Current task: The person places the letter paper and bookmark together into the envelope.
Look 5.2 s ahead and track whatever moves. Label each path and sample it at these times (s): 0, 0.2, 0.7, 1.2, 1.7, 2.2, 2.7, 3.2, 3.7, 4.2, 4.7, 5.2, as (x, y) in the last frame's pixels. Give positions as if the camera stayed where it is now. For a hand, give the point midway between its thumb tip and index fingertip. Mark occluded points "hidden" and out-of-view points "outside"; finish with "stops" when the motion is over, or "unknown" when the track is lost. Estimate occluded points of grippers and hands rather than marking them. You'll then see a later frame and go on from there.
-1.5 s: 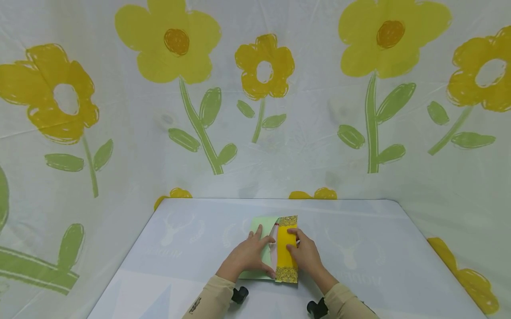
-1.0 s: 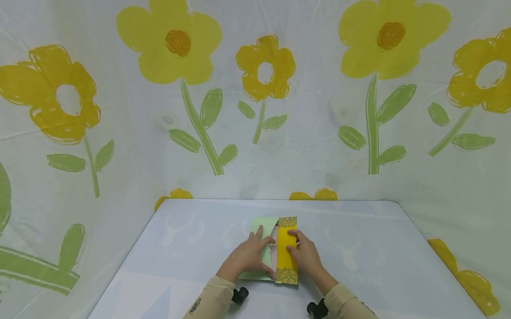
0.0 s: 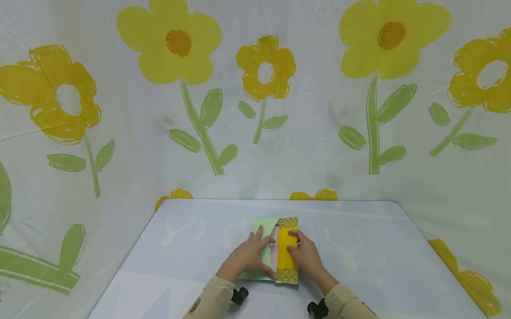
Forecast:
yellow bookmark with patterned ends: (287, 250) (287, 249) (287, 249) (285, 250) (282, 249) (282, 248) (281, 248) (279, 248) (279, 248) (277, 247) stops

